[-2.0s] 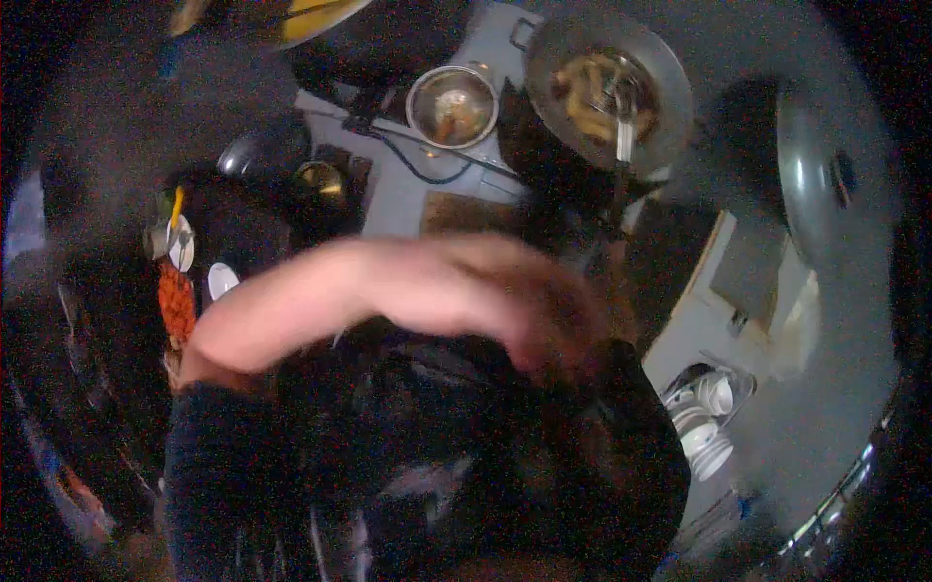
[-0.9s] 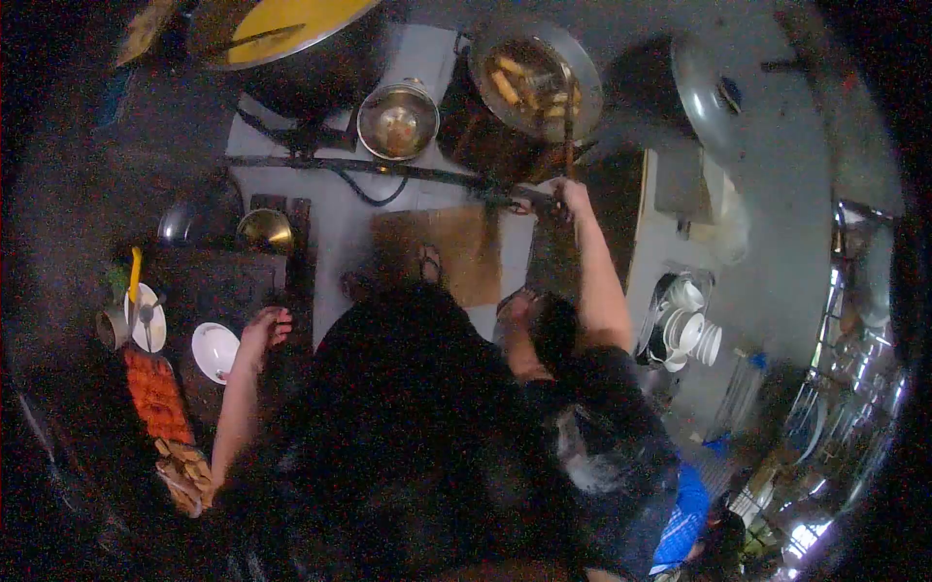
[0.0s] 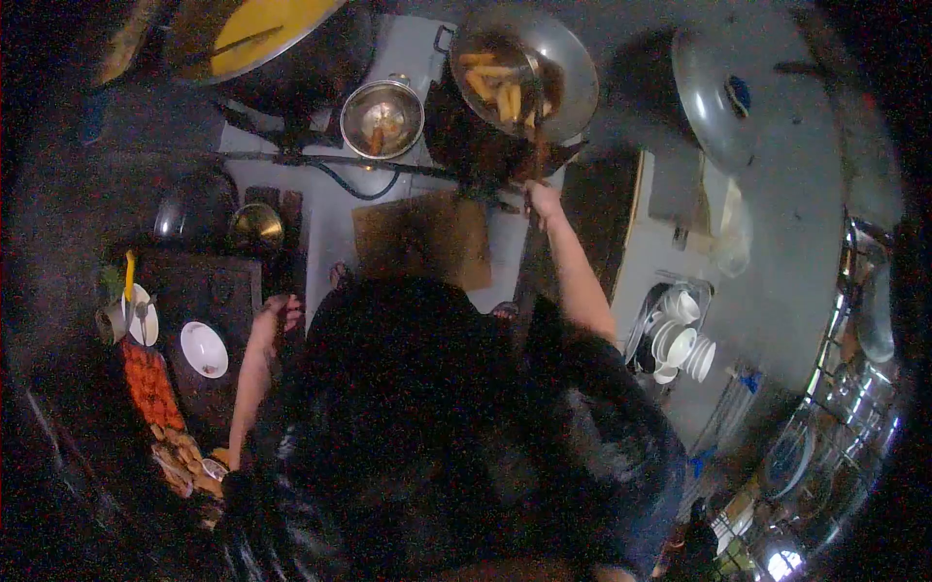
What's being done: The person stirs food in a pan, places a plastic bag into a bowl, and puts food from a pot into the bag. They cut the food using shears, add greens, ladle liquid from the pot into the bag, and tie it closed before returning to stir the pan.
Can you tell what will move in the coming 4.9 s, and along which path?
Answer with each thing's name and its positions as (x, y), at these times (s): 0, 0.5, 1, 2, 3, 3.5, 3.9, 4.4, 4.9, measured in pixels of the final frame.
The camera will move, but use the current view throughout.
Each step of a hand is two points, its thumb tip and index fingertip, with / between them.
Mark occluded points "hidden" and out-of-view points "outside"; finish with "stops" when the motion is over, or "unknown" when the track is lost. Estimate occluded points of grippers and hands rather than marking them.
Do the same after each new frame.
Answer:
wire skimmer with wooden handle: (539, 116) (561, 141) (592, 125) (551, 136) (547, 127) (578, 128) (599, 139) hidden hidden
batch of fried rolls: (497, 84) (521, 121) (532, 109) (517, 129) (503, 102) (540, 124) (540, 124) (540, 124) hidden
left hand: (284, 296)/(293, 293) (286, 279)/(295, 279) (287, 297)/(295, 296) (283, 307)/(292, 305) (277, 332)/(287, 330) (283, 318)/(293, 317) (342, 386)/(342, 382) (282, 381)/(291, 374) (173, 409)/(163, 407)
right hand: (528, 179)/(526, 186) (543, 218)/(545, 220) (564, 177)/(568, 181) (538, 209)/(539, 211) (540, 182)/(542, 182) (562, 179)/(568, 176) (600, 195)/(591, 187) (507, 105)/(512, 107) unknown

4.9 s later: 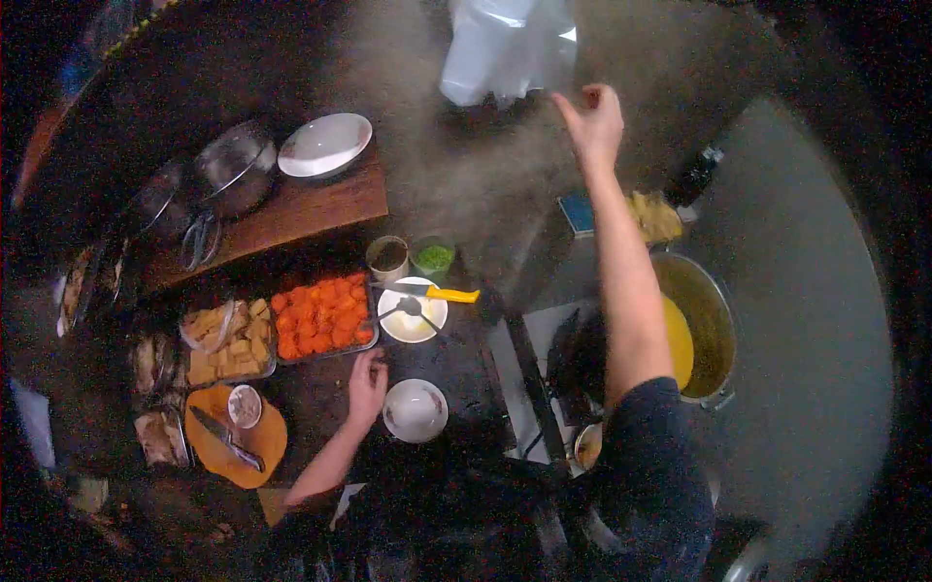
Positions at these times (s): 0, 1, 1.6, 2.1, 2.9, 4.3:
clear plastic bag: hidden (485, 374) (433, 401) (458, 362) (454, 404) (433, 380)
white bowl with flower print: (415, 410) (415, 410) (415, 410) (415, 410) (415, 410) (434, 378)
left hand: (380, 364)/(376, 350) (465, 336)/(469, 337) (377, 355)/(370, 355) (448, 354)/(450, 356) (431, 409)/(443, 400) (422, 399)/(423, 396)
right hand: (565, 97)/(590, 92) (487, 416)/(485, 397) (446, 353)/(453, 350) (451, 372)/(446, 370) (471, 407)/(479, 401) (457, 392)/(459, 387)

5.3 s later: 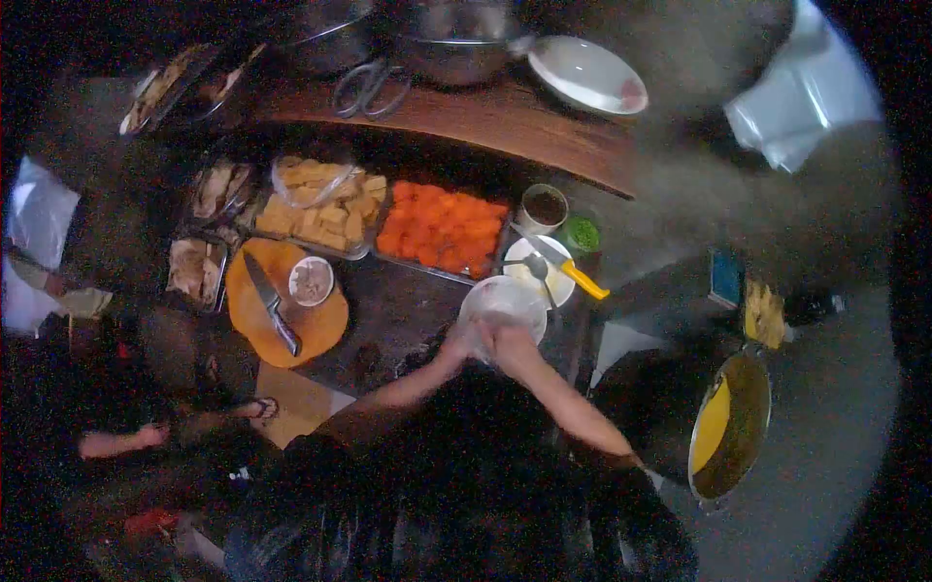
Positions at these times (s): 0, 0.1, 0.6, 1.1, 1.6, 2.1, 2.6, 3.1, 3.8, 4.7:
clear plastic bag: (502, 310) (483, 326) (497, 385) (520, 398) (544, 411) stops
white bowl with flower print: (502, 313) (489, 326) (499, 383) (511, 389) stops
metal kitchen shears: (376, 81) (376, 81) (412, 91) (515, 263) (601, 475) (700, 535) (690, 550) (676, 552) (678, 549) (687, 551)
metal fork: hidden hidden hidden hidden (557, 271) (789, 452) hidden hidden hidden (718, 459)
left hand: (484, 315)/(491, 317) (482, 317)/(487, 319) (493, 356)/(495, 360) (524, 271)/(521, 269) (503, 243)/(498, 233) (742, 412)/(739, 407) (702, 441)/(699, 439) (694, 445)/(691, 443) (715, 441)/(713, 441) (702, 440)/(698, 440)
right hand: (486, 320)/(492, 310) (471, 288)/(478, 276) (351, 85)/(369, 61) (551, 313)/(559, 282) (604, 501)/(614, 493) (702, 524)/(704, 526) (684, 547)/(686, 549) (668, 550)/(671, 551) (674, 547)/(673, 549) (688, 549)/(682, 548)

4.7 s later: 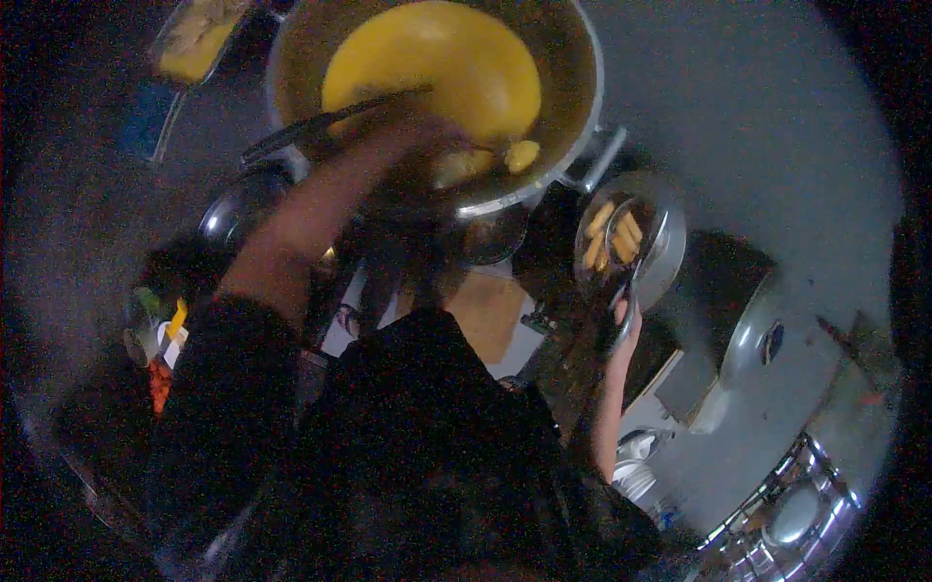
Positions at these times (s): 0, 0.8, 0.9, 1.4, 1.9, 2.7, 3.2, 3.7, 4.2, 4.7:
metal kitchen shears: (632, 284) (594, 324) (493, 342) (333, 430) (323, 411) (322, 431) (318, 418) (316, 418) (319, 403) (319, 410)
metal fork: (488, 147) (276, 282) (238, 400) (299, 453) (294, 454) (300, 438) (295, 452) stops
yellow chunk of food: (521, 154) (226, 326) (224, 496) (296, 525) (295, 536) (282, 508) (289, 527) (293, 528) stops
left hand: (458, 137)/(459, 138) (278, 322)/(288, 292) (249, 422)/(251, 402) (299, 461)/(296, 451) (302, 471)/(295, 458) (305, 450)/(307, 441) (303, 466)/(300, 456) stops
right hand: (621, 295)/(617, 287) (579, 329)/(570, 290) (493, 358)/(481, 326) (351, 440)/(342, 415) (336, 424)/(336, 399) (331, 455)/(332, 421) (337, 422)/(325, 403) (338, 425)/(325, 402) (339, 412)/(337, 390) (335, 416)/(331, 396)

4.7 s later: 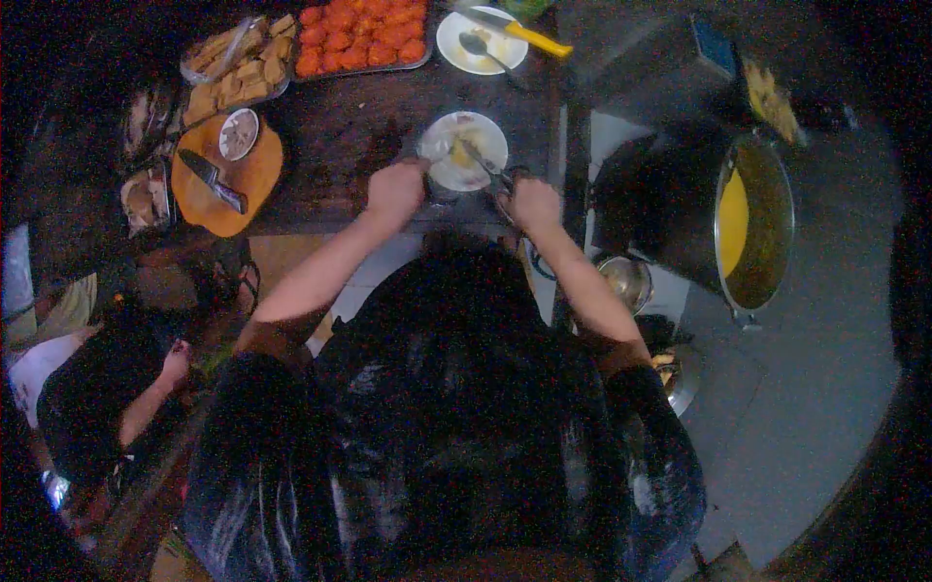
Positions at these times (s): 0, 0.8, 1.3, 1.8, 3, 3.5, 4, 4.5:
metal kitchen shears: (498, 176) (514, 181) (506, 177) (504, 172) (498, 170) (500, 187) (533, 148) (493, 96)
metal fork: (437, 159) (434, 148) (424, 146) (419, 145) (437, 158) (436, 159) (451, 99) (471, 91)
yellow chunk of food: (465, 148) (463, 139) (443, 147) (457, 144) stops
left hand: (414, 177)/(423, 167) (405, 157)/(416, 148) (387, 147)/(407, 141) (396, 154)/(402, 154) (415, 167)/(414, 168) (421, 165)/(418, 160) (427, 109)/(422, 110) (408, 128)/(397, 115)
right hand: (502, 194)/(520, 185) (511, 188)/(509, 199) (498, 191)/(520, 192) (490, 189)/(507, 195) (504, 191)/(528, 188) (503, 205)/(526, 207) (531, 165)/(556, 169) (500, 102)/(518, 96)

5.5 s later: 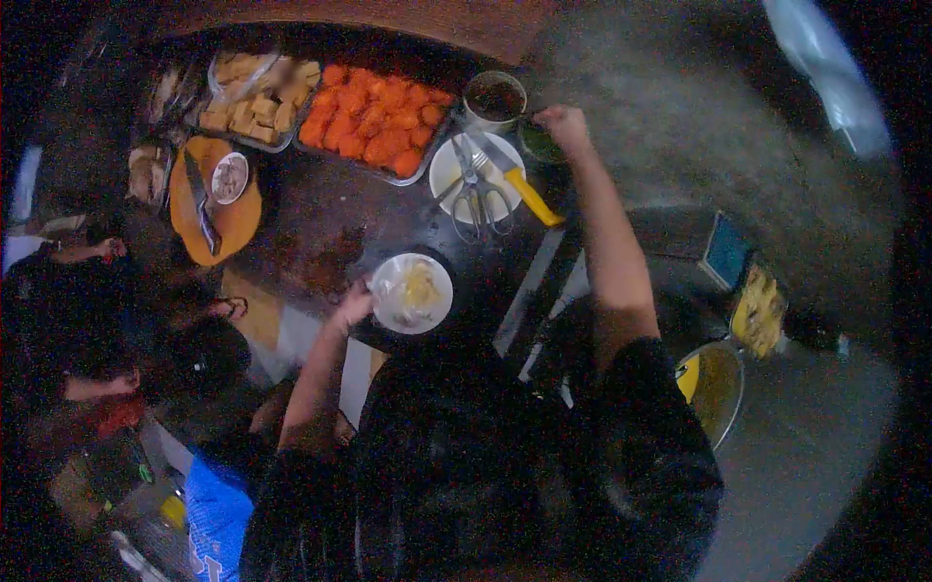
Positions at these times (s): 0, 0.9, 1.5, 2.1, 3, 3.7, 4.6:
clear plastic bag: (408, 295) (520, 178) (579, 162) hidden hidden (812, 212) (758, 207)
white bowl with flower print: (411, 292) (529, 174) (589, 156) hidden hidden (819, 213) (763, 207)
yellow chunk of food: (418, 287) (526, 164) (579, 146) hidden hidden (806, 201) (766, 203)
long black-handled ladle: (684, 367) (684, 367) (684, 367) (684, 367) (780, 339) (770, 348) (774, 342)
left hand: (380, 290)/(377, 276) (457, 148)/(438, 141) (492, 138)/(469, 137) unknown
right hand: (537, 116)/(540, 115) (608, 153)/(607, 142) (647, 141)/(645, 141) (778, 193)/(795, 180) (862, 419)/(853, 421) (847, 432)/(838, 427) (844, 481)/(830, 477)

